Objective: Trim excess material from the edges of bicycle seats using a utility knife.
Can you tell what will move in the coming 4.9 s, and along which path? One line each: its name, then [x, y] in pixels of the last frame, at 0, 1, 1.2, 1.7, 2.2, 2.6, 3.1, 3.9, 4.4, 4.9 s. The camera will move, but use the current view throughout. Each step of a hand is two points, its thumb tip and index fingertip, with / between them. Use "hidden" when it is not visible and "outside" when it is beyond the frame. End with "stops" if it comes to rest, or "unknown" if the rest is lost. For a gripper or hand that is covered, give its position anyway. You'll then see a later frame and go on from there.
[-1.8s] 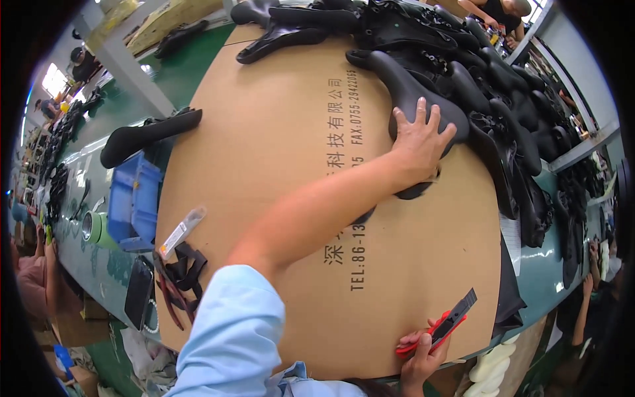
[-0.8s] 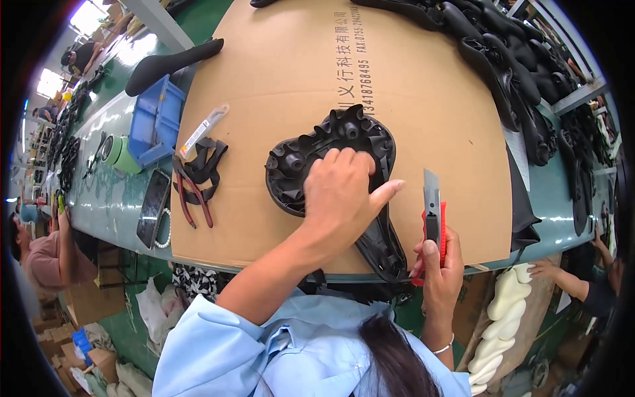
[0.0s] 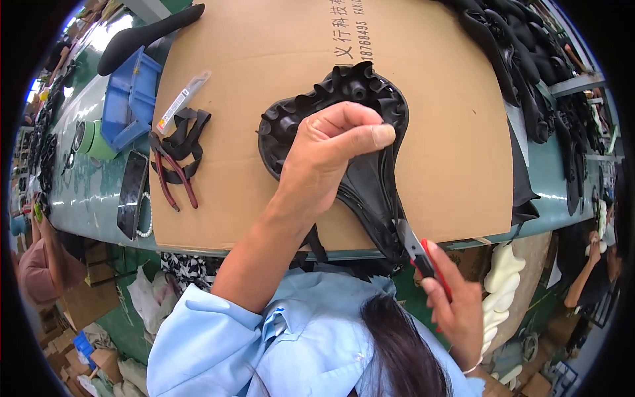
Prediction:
red utility knife: [421, 258] [402, 179] [398, 183] [380, 203] [394, 229] [395, 180] [391, 193] [396, 207] [421, 187] [412, 234]
black bicycle seat: [343, 149] [312, 181] [291, 179] [299, 175] [306, 172] [278, 151] [299, 178] [296, 164] [322, 208] [330, 233]
long black trimmed strip: hidden hidden hidden hidden hidden hidden [347, 82] [362, 123] [298, 146] [279, 105]
left hand: [383, 128]/[381, 123] [334, 159]/[316, 148] [351, 177]/[329, 188] [341, 193]/[334, 204] [312, 184]/[316, 196] [348, 162]/[335, 158] [346, 44]/[339, 68] [349, 113]/[340, 109] [261, 129]/[278, 135] [191, 9]/[188, 47]
right hand: [426, 286]/[432, 247] [381, 203]/[395, 182] [371, 208]/[389, 187] [405, 238]/[386, 195] [413, 256]/[396, 210] [415, 204]/[398, 165] [393, 214]/[405, 167] [400, 221]/[395, 183] [429, 210]/[420, 167] [428, 261]/[421, 212]

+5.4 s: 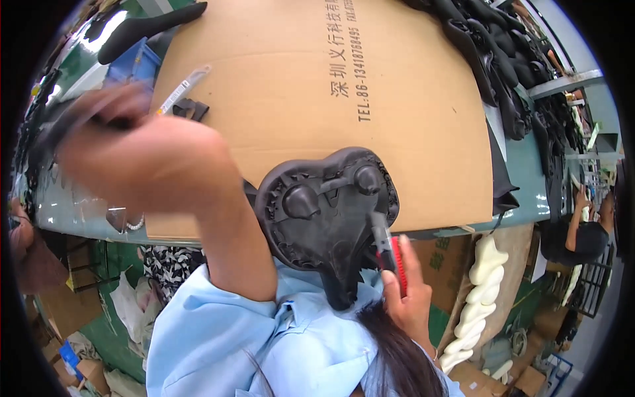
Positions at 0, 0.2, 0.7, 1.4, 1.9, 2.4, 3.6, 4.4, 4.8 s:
red utility knife: [388, 256] [419, 173] [455, 173] [448, 196] [437, 163] [426, 190] [409, 262] [413, 243] [453, 228]
black bicycle seat: [329, 218] [333, 209] outside outside hidden hidden hidden hidden hidden
black bicycle seat: hidden hidden outside outside [388, 102] [388, 125] [414, 124] [381, 154] [365, 156]
left hand: [149, 121]/[156, 110] [296, 129]/[295, 98] [291, 30]/[301, 30] [310, 2]/outside [407, 202]/[393, 191] [390, 163]/[379, 162] [401, 159]/[400, 152] [379, 186]/[373, 180] [381, 202]/[373, 194]
right hand: [388, 272]/[412, 237] [388, 201]/[420, 164] [448, 170]/[454, 160] [431, 205]/[443, 191] [429, 171]/[431, 159] [424, 205]/[440, 172] [411, 280]/[425, 249] [417, 262]/[407, 226] [458, 253]/[453, 217]

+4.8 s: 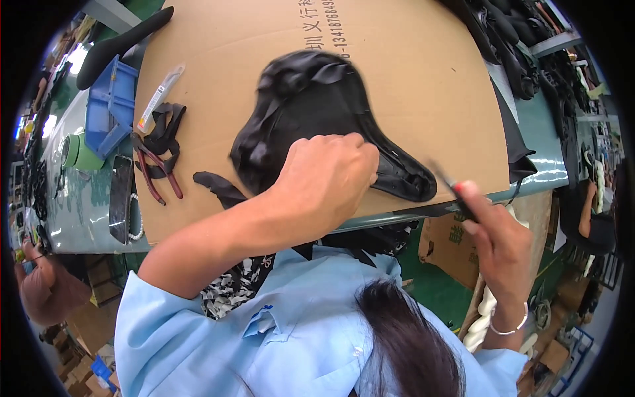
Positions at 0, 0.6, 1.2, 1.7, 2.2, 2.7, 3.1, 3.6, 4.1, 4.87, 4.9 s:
red utility knife: [461, 198] [384, 224] [406, 109] [400, 126] [395, 156] [388, 156] [377, 122] [378, 113] [370, 150] [369, 184] [376, 177]
black bicycle seat: [317, 129] [332, 143] [325, 154] [300, 152] [305, 149] [286, 137] [285, 149] [281, 154] [288, 145] [291, 119] [285, 124]
long black trimmed strip: hidden hidden hidden hidden hidden [226, 127] [330, 79] [324, 76] [318, 72] [291, 70] [286, 69]
left hand: [371, 178]/[359, 170] [403, 140]/[392, 138] [257, 98]/[256, 94] [350, 140]/[336, 158] [338, 150]/[334, 160] [325, 120]/[322, 123] [322, 43]/[316, 57] [332, 61]/[310, 59] [302, 37]/[292, 46] [264, 13]/[274, 38] [260, 20]/[271, 45]
right hand: [471, 227]/[460, 186] [392, 230]/[389, 190] [393, 127]/[387, 120] [392, 150]/[389, 131] [425, 182]/[382, 138] [406, 182]/[390, 137] [387, 139]/[381, 96] [388, 132]/[380, 93] [386, 170]/[367, 121] [384, 205]/[386, 157] [392, 193]/[390, 146]

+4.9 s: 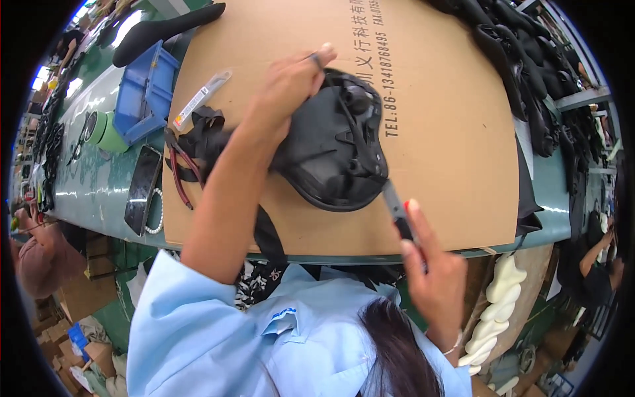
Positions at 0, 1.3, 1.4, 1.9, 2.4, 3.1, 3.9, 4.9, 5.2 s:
red utility knife: [405, 226] [432, 216] [433, 179] [474, 195] [469, 216] [441, 201] [415, 205] [426, 262] [415, 248]
black bicycle seat: [317, 144] [344, 235] [347, 227] outside outside hidden hidden hidden hidden
black bicycle seat: hidden outside outside outside outside [343, 159] [332, 162] [345, 172] [345, 166]
long black trimmed strip: [342, 104] [284, 97] [257, 133] stops
left hand: [331, 52]/[335, 78] [289, 135]/[277, 97] [323, 174]/[314, 151] outside [399, 1]/outside [408, 218]/[387, 215] [374, 183]/[363, 185] [357, 217]/[354, 209] [358, 200]/[357, 196]
right hand: [415, 242]/[423, 202] [393, 247]/[449, 200] [392, 217]/[453, 163] [466, 200]/[476, 186] [452, 221]/[464, 210] [431, 216]/[440, 197] [418, 221]/[418, 182] [426, 276]/[440, 249] [424, 266]/[405, 236]

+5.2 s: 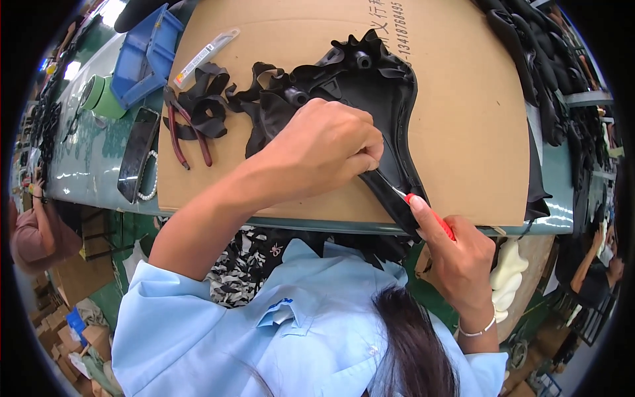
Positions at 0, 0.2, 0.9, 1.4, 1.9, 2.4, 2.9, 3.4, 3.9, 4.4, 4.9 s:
red utility knife: [429, 215] [445, 227] [404, 225] [432, 166] [466, 158] [435, 179] [436, 137] [427, 121] [416, 175] [419, 177] [450, 161]
black bicycle seat: [352, 119] [354, 121] [370, 135] [347, 135] [347, 131] [345, 132] [333, 85] [333, 99] [333, 115] [317, 114] [350, 179]
long black trimmed strip: hidden hidden hidden hidden hidden hidden hidden hidden [344, 17] [376, 97] [328, 112]
left hand: [366, 159]/[364, 155] [369, 158]/[364, 154] [420, 143]/[412, 139] [361, 67]/[348, 59] [411, 151]/[379, 155] [395, 155]/[382, 166] [400, 92]/[394, 82] [397, 72]/[359, 54] outside [374, 81]/[364, 80] [296, 81]/[307, 103]
right hand: [436, 236]/[419, 201] [456, 244]/[434, 207] [406, 240]/[407, 200] [423, 176]/[418, 162] [465, 171]/[459, 155] [458, 212]/[442, 161] [453, 153]/[440, 109] [437, 147]/[435, 101] [417, 200]/[424, 151] [424, 195]/[420, 152] [458, 179]/[450, 137]

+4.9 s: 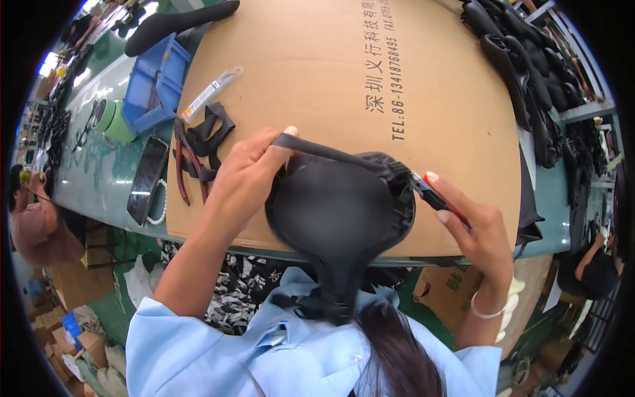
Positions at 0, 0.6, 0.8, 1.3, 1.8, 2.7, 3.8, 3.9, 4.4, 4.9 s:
red utility knife: [435, 198] [418, 259] [398, 283] [514, 171] [465, 209] [460, 183] [440, 202] [442, 213] [446, 268] [451, 296]
black bicycle seat: [339, 218] [348, 234] [342, 233] [337, 121] outside hidden hidden hidden hidden hidden
black bicycle seat: hidden hidden hidden outside outside [378, 157] [372, 178] [371, 177] [383, 185] [388, 210]
long black trimmed strip: [322, 151] [260, 104] [81, 167] hidden hidden [219, 129] stops
left hand: [291, 129]/[302, 148] [146, 14]/[170, 44] [82, 147]/[78, 140] [328, 83]/[320, 74] outside [414, 194]/[396, 196] [402, 177]/[396, 180] [407, 175]/[401, 180] [405, 166]/[402, 162] [373, 128]/[383, 132]
right hand: [442, 214]/[435, 177] [419, 287]/[433, 246] [393, 303]/[415, 266] [503, 168]/[514, 149] [446, 202]/[457, 189] [448, 196]/[450, 186] [447, 219]/[448, 184] [449, 226]/[454, 190] [451, 286]/[450, 250] [437, 310]/[466, 284]

